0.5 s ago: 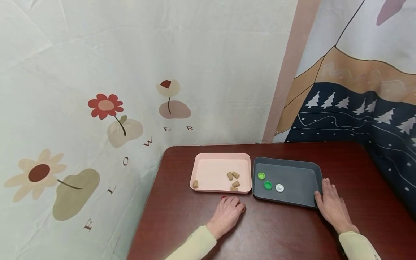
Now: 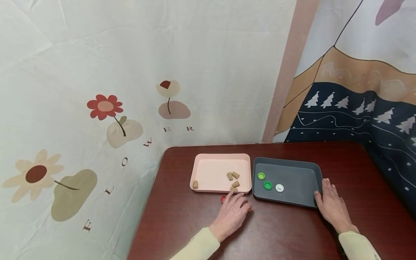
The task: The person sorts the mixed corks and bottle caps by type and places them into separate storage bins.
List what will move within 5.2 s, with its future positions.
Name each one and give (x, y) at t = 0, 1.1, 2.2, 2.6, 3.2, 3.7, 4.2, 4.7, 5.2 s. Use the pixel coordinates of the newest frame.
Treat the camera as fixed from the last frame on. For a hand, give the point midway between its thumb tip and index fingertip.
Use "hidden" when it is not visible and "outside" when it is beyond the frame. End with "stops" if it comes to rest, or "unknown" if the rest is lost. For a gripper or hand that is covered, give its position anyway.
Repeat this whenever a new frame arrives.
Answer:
orange bottle cap: hidden (265, 193) hidden hidden (259, 185) stops
left hand: (245, 210) (259, 192) (256, 184) (258, 185) (244, 188) (219, 196) (206, 197) (195, 194) (193, 194)

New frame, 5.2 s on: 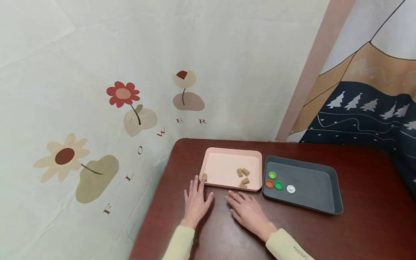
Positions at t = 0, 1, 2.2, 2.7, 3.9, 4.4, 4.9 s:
red bottle cap: (231, 196) (231, 196) hidden (264, 205) (292, 187) (292, 178) (288, 176)
left hand: (202, 187) (202, 188) (212, 186) (227, 187) (264, 203) stops
right hand: (223, 205) (224, 201) (237, 209) (257, 205) (285, 188) (284, 179) (281, 178)

